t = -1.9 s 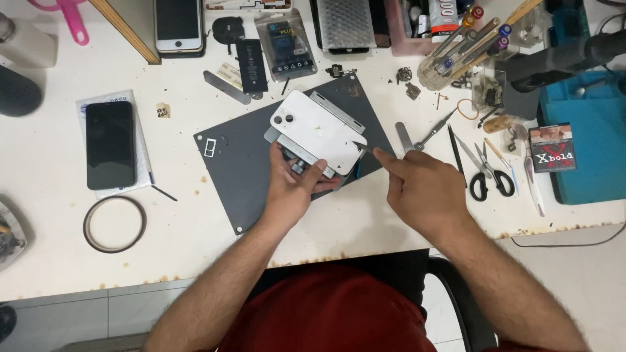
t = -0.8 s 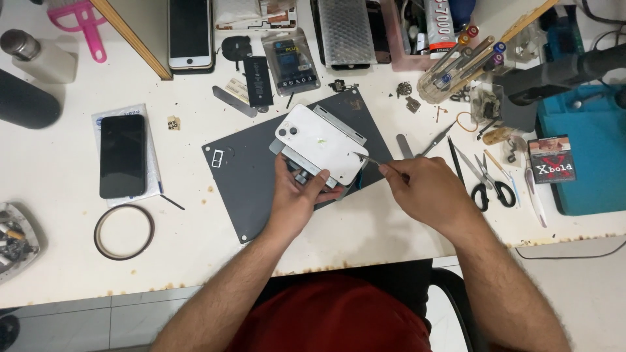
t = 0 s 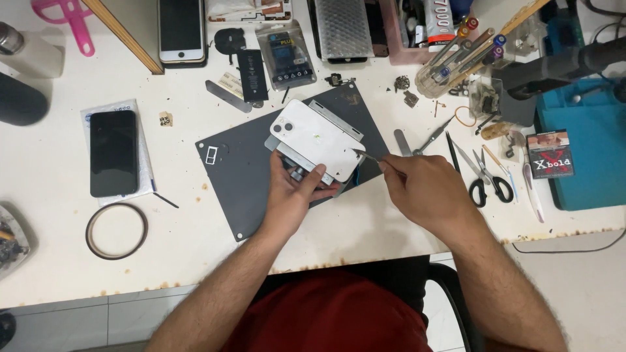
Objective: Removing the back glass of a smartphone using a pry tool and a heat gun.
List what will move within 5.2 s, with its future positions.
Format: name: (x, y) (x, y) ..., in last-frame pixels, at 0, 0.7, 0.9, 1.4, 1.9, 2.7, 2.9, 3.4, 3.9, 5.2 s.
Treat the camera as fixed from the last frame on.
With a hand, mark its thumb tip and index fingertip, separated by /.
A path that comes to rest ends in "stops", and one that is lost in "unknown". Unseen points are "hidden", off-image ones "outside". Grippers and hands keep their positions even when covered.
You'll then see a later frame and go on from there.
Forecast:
metal scalpel pry tool: (381, 161) (376, 160) (376, 160) (375, 158) (376, 159) (375, 155) (375, 159) (378, 157) (377, 159) (366, 143)
left hand: (320, 167)/(292, 143) (320, 167)/(298, 148) (320, 165)/(298, 147) (320, 165)/(298, 147) (319, 165)/(296, 147) (319, 165)/(297, 147) (319, 165)/(297, 147) (320, 165)/(291, 142) (320, 167)/(282, 138) (306, 157)/(286, 112)
right hand: (389, 167)/(389, 162) (388, 180)/(379, 165) (388, 176)/(381, 165) (393, 174)/(383, 164) (395, 172)/(382, 160) (388, 163)/(380, 154) (387, 165)/(379, 158) (393, 166)/(384, 157) (394, 172)/(382, 165) (354, 161)/(353, 167)

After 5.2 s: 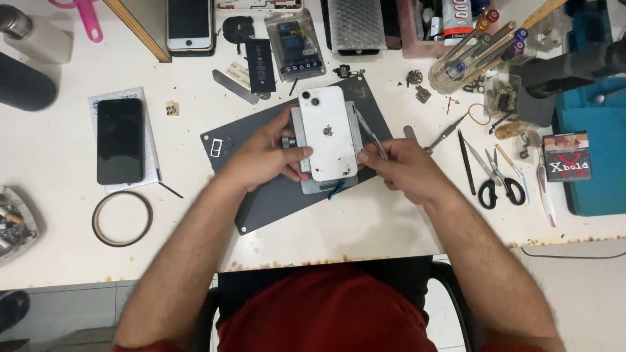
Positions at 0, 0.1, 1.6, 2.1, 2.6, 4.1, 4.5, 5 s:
white smartphone: (328, 133) (330, 132) (335, 131) (335, 131) (334, 131) (342, 135) stops
metal scalpel pry tool: (374, 139) (376, 141) (373, 169) (377, 167) (389, 104) (351, 165) stops
left hand: (312, 151)/(293, 105) (311, 147)/(301, 99) (307, 148)/(298, 131) (309, 149)/(300, 131) (305, 140)/(298, 124) (334, 167)/(347, 174) stops
right hand: (361, 157)/(360, 163) (360, 162)/(358, 166) (384, 171)/(374, 170) (388, 168)/(380, 163) (369, 119)/(365, 126) (366, 174)/(356, 165) (367, 175)/(352, 166) (372, 173)/(353, 162)

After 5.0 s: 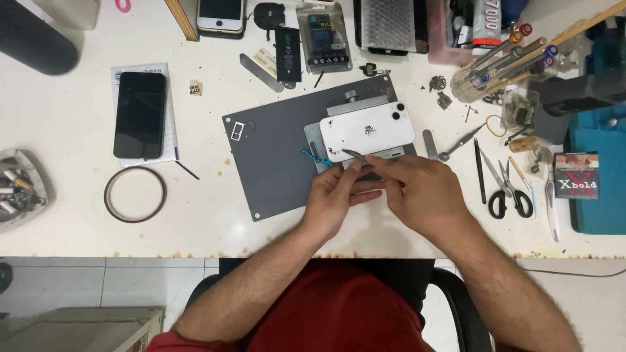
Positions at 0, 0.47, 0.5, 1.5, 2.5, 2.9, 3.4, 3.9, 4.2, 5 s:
metal scalpel pry tool: (370, 162) (370, 162) (370, 162) (369, 159) (369, 162) (368, 161) (368, 162) (368, 162) (368, 161) (408, 155)
left hand: (359, 161)/(370, 168) (358, 162)/(370, 168) (358, 162)/(370, 168) (355, 163)/(368, 169) (357, 162)/(371, 168) (357, 162)/(371, 170) (355, 163)/(369, 169) (356, 162)/(368, 169) (357, 162)/(368, 169) (318, 124)/(318, 120)
right hand: (392, 173)/(374, 160) (393, 175)/(373, 162) (393, 175)/(373, 161) (389, 172)/(371, 162) (387, 180)/(371, 164) (391, 178)/(369, 164) (387, 179)/(370, 166) (390, 181)/(372, 165) (388, 173)/(371, 161) (383, 172)/(404, 184)

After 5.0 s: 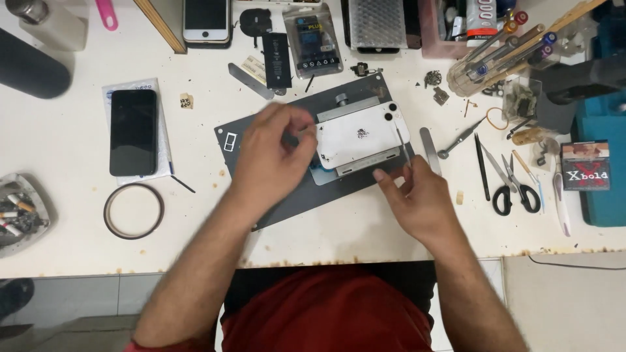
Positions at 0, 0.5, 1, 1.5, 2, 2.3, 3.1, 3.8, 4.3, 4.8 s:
white smartphone: (363, 135) (359, 134) (355, 137) (337, 138) (335, 138) (336, 138) (331, 146) stops
gray metal phone clamp: (355, 139) (353, 140) (352, 145) (336, 146) (333, 146) (333, 146) (332, 150) stops
metal scalpel pry tool: (406, 154) (424, 137) (415, 94) (379, 87) (389, 137) (394, 172) (404, 154) (407, 156) (392, 147) (392, 142)
left hand: (309, 130)/(309, 126) (351, 94)/(340, 107) (313, 123)/(321, 130) (306, 133)/(314, 142) (313, 137)/(316, 151) (316, 147)/(314, 154) (341, 168)/(336, 172) (335, 196)/(335, 186) (352, 171)/(361, 180) (355, 168)/(359, 195)
right hand: (381, 174)/(403, 184) (383, 153)/(396, 163) (387, 125)/(397, 135) (360, 121)/(376, 122) (402, 140)/(393, 163) (406, 184)/(401, 171) (415, 163)/(411, 156) (409, 171)/(414, 166) (405, 163)/(399, 152) (410, 151)/(394, 145)

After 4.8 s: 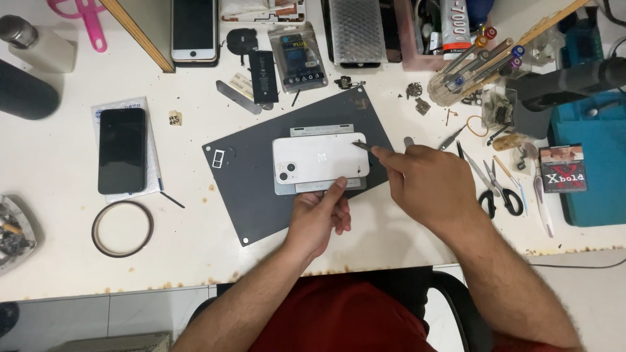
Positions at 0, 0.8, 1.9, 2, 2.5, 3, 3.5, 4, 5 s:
left hand: (344, 177)/(349, 204) (345, 175)/(342, 208) (346, 178)/(348, 202) (347, 179)/(352, 190) (350, 177)/(357, 184) stops
right hand: (395, 160)/(380, 154) (396, 162)/(382, 156) (398, 159)/(380, 152) (398, 158)/(384, 149) (396, 157)/(380, 152) (393, 156)/(380, 152) (390, 154)/(380, 150) (390, 156)/(380, 152) (395, 174)/(384, 162)

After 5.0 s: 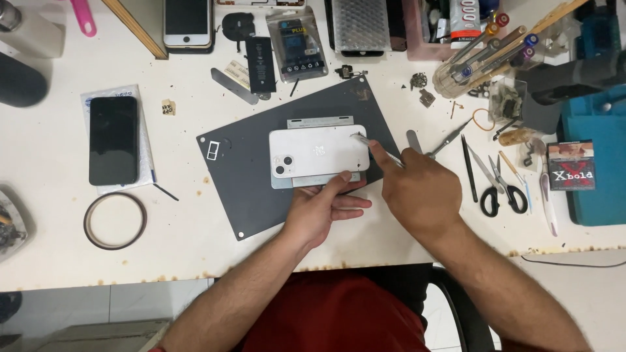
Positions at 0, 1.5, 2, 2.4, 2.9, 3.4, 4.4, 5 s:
metal scalpel pry tool: (379, 150) (378, 147) (379, 147) (379, 147) (380, 146) (379, 143) (380, 137) (382, 119)
right hand: (396, 170)/(384, 157) (397, 165)/(383, 150) (392, 158)/(384, 151) (393, 160)/(384, 150) (395, 162)/(382, 147) (397, 154)/(387, 148) (397, 143)/(380, 139) (373, 129)/(374, 116)

